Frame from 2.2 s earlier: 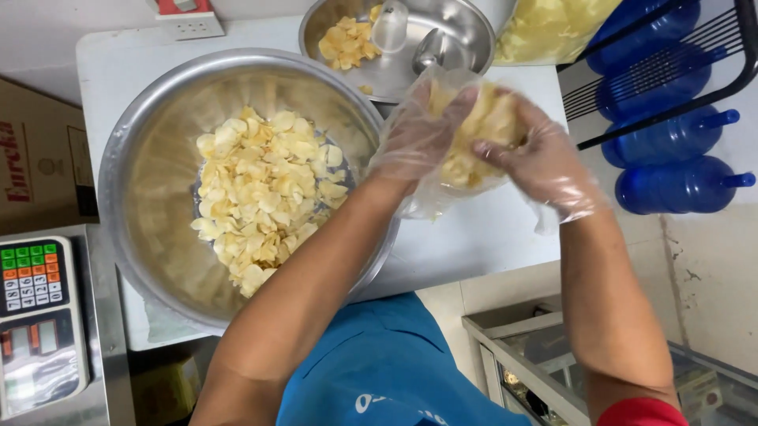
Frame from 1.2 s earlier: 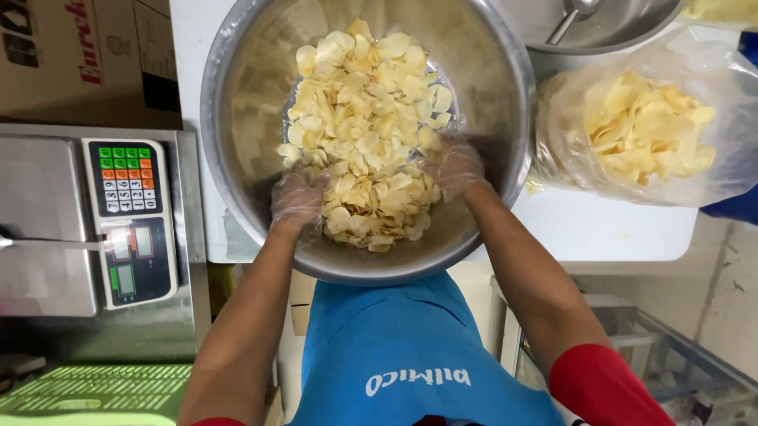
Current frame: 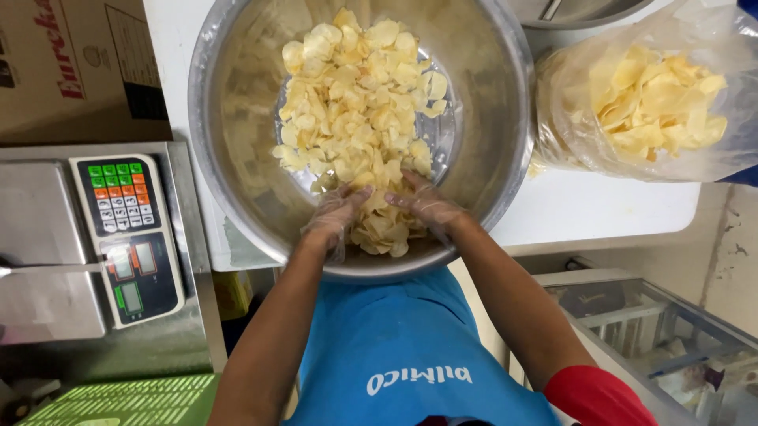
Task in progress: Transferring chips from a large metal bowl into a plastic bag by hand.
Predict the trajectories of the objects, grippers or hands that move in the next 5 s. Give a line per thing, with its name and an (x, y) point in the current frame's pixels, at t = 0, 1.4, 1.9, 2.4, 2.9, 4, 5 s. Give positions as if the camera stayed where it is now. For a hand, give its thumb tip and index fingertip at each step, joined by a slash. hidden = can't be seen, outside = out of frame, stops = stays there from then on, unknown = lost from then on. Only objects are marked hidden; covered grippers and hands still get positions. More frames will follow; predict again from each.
clear plastic bag of chips: (649, 106) (649, 106) (649, 106) (621, 98) (645, 88) (648, 85) (641, 108)
handful of yellow chips: (379, 211) outside outside hidden hidden hidden hidden
left hand: (383, 188)/(363, 189) outside outside/(729, 79) (599, 52)/(577, 71) (711, 16)/(672, 42) outside/(715, 56) (308, 173)/(288, 171)
right hand: (380, 199)/(402, 172) outside outside outside outside outside (450, 133)/(460, 108)

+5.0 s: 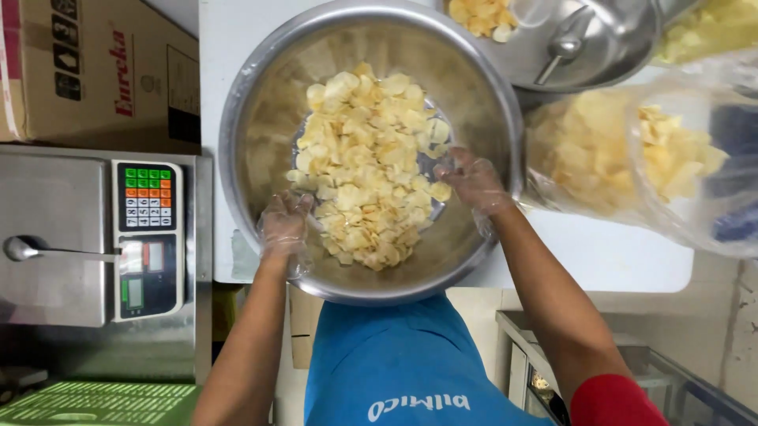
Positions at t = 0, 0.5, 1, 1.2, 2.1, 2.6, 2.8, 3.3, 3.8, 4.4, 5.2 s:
handful of yellow chips: hidden hidden hidden hidden hidden hidden hidden (357, 150) (357, 157) (444, 96) hidden
left hand: (310, 198)/(293, 195) (340, 130)/(309, 118) (341, 152)/(317, 146) (335, 152)/(314, 149) (335, 153)/(314, 152) (329, 146)/(308, 147) (334, 142)/(303, 138) (354, 182)/(337, 152) (360, 184)/(345, 148) (445, 170)/(414, 49) outside
right hand: (440, 173)/(451, 153) (397, 135)/(413, 124) (373, 116)/(382, 106) (365, 117)/(378, 106) (376, 111)/(388, 100) (435, 46)/(438, 43) (395, 119)/(409, 118) (353, 166)/(382, 134) (344, 163)/(370, 138) (444, 148)/(460, 56) outside

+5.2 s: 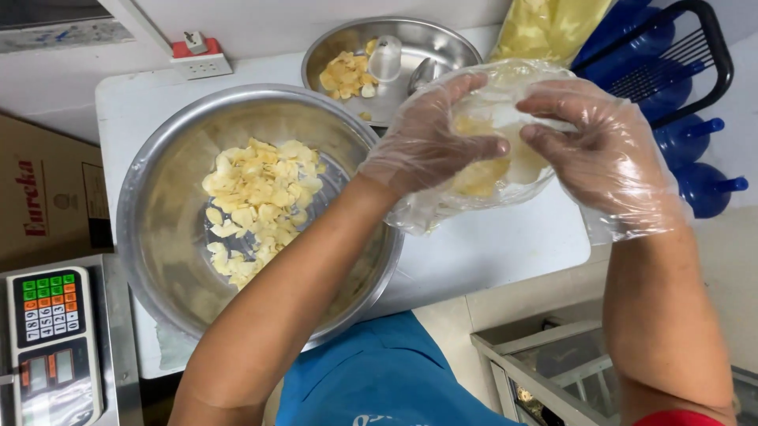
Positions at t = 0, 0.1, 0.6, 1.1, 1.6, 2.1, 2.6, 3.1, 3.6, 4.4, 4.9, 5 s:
clear plastic bag of chips: (491, 148) (491, 148) (491, 148) (491, 148) (491, 148) (491, 148) (491, 148) (491, 148) (491, 148) (490, 164) (478, 142) (471, 136)
handful of yellow chips: hidden hidden hidden hidden (249, 157) (244, 157) (235, 161) (250, 122) (498, 88) hidden hidden hidden
left hand: (509, 148)/(483, 76) (504, 136)/(481, 75) (236, 152)/(234, 143) (212, 203)/(184, 196) (220, 175)/(197, 174) (246, 180)/(222, 162) (245, 187)/(219, 154) (273, 162)/(210, 86) (493, 138)/(492, 52) (492, 143)/(466, 173) (443, 87)/(427, 117) (437, 79)/(417, 109)
right hand: (522, 131)/(519, 107) (520, 127)/(508, 110) (341, 201)/(326, 177) (302, 197)/(330, 167) (270, 174)/(298, 134) (234, 179)/(260, 142) (236, 184)/(258, 146) (255, 171)/(276, 72) (490, 152)/(506, 44) (537, 119)/(531, 102) (585, 59)/(582, 64) (569, 56)/(570, 71)

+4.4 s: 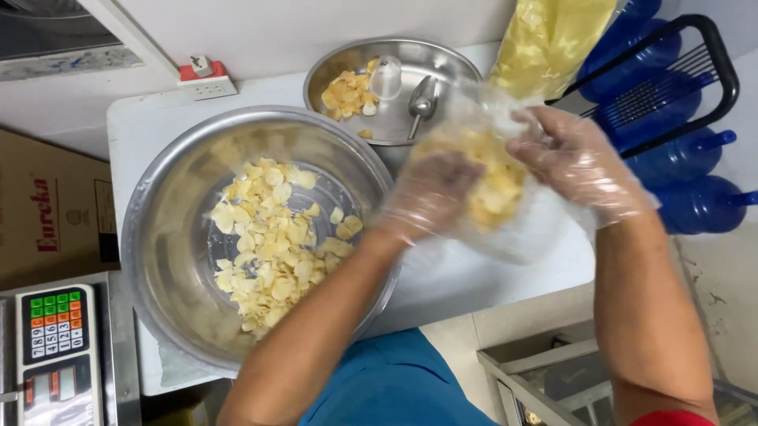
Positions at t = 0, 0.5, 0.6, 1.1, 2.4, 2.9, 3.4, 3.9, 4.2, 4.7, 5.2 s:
clear plastic bag of chips: (488, 178) (475, 157) (469, 150) (464, 146) (451, 178) stops
handful of yellow chips: hidden hidden hidden hidden hidden hidden (268, 257) (273, 254) (270, 252) (262, 246) (205, 184)
left hand: (479, 163)/(454, 193) (426, 110)/(411, 140) (419, 103)/(399, 133) (419, 113)/(401, 144) (225, 199)/(211, 186) (246, 258)/(245, 239) (261, 273)/(247, 254) (277, 275)/(255, 236) (273, 278)/(260, 241) (265, 263)/(253, 232) (229, 219)/(178, 152)
right hand: (524, 139)/(520, 122) (572, 79)/(570, 84) (556, 75)/(558, 91) (495, 169)/(518, 76) (266, 178)/(279, 157) (292, 259)/(295, 236) (271, 267)/(291, 234) (264, 274)/(290, 232) (262, 270)/(284, 232) (257, 265)/(272, 224) (215, 227)/(200, 153)

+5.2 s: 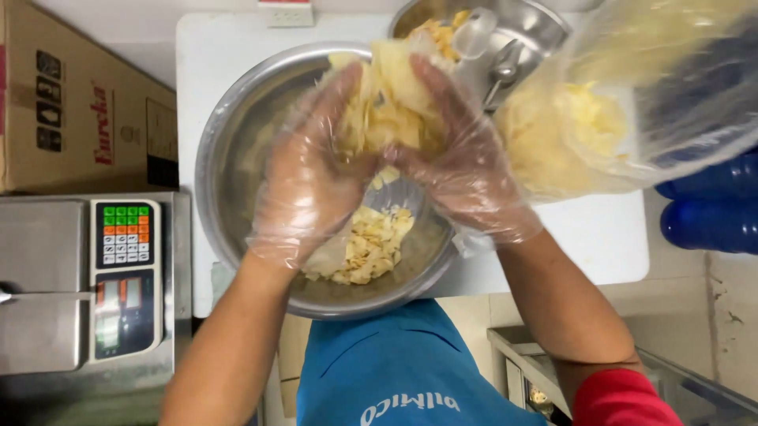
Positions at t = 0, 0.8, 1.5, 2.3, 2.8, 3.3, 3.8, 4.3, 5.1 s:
handful of yellow chips: hidden hidden hidden (341, 234) (340, 236) (338, 246) (337, 244) (357, 182) hidden
left hand: (384, 148)/(359, 64) (749, 88)/(731, 26) (309, 211)/(293, 198) (343, 253)/(321, 217) (343, 257)/(338, 229) (337, 283)/(337, 234) (340, 271)/(338, 237) (359, 216)/(350, 156) (716, 113)/outside
right hand: (391, 152)/(412, 65) (731, 92)/(724, 70) (379, 205)/(382, 187) (337, 249)/(357, 211) (336, 259)/(343, 223) (332, 275)/(345, 227) (332, 261)/(336, 228) (359, 222)/(357, 158) (721, 116)/(723, 55)

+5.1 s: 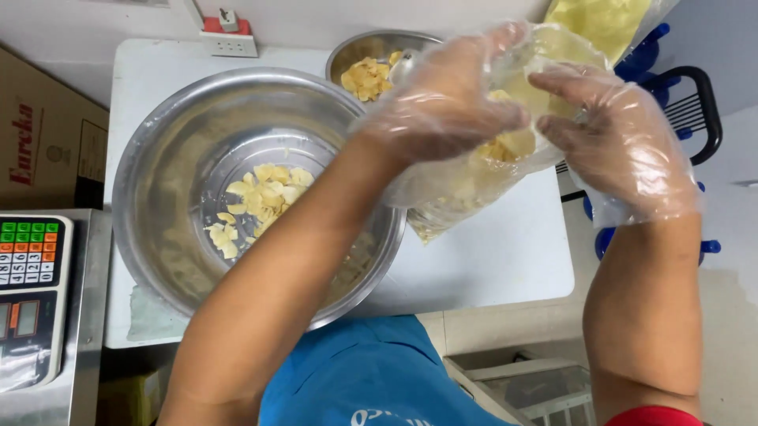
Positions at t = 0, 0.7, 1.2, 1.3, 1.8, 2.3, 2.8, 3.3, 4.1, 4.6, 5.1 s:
handful of yellow chips: hidden (281, 196) (281, 196) (281, 196) (277, 224) (277, 225) (303, 156) (558, 81) hidden hidden hidden
left hand: (519, 113)/(513, 22) (215, 232)/(192, 235) (233, 190)/(225, 182) (234, 185)/(218, 162) (252, 230)/(248, 183) (265, 220)/(253, 193) (263, 161)/(239, 94) (502, 103)/(533, 18) (221, 227)/(214, 220) (209, 234)/(199, 219) (279, 251)/(261, 230)
right hand: (539, 121)/(534, 73) (303, 210)/(318, 200) (281, 174)/(296, 166) (286, 167)/(308, 156) (257, 221)/(269, 178) (256, 221)/(262, 185) (238, 159)/(250, 90) (506, 109)/(546, 26) (308, 190)/(308, 171) (228, 232)/(239, 208) (286, 243)/(302, 214)

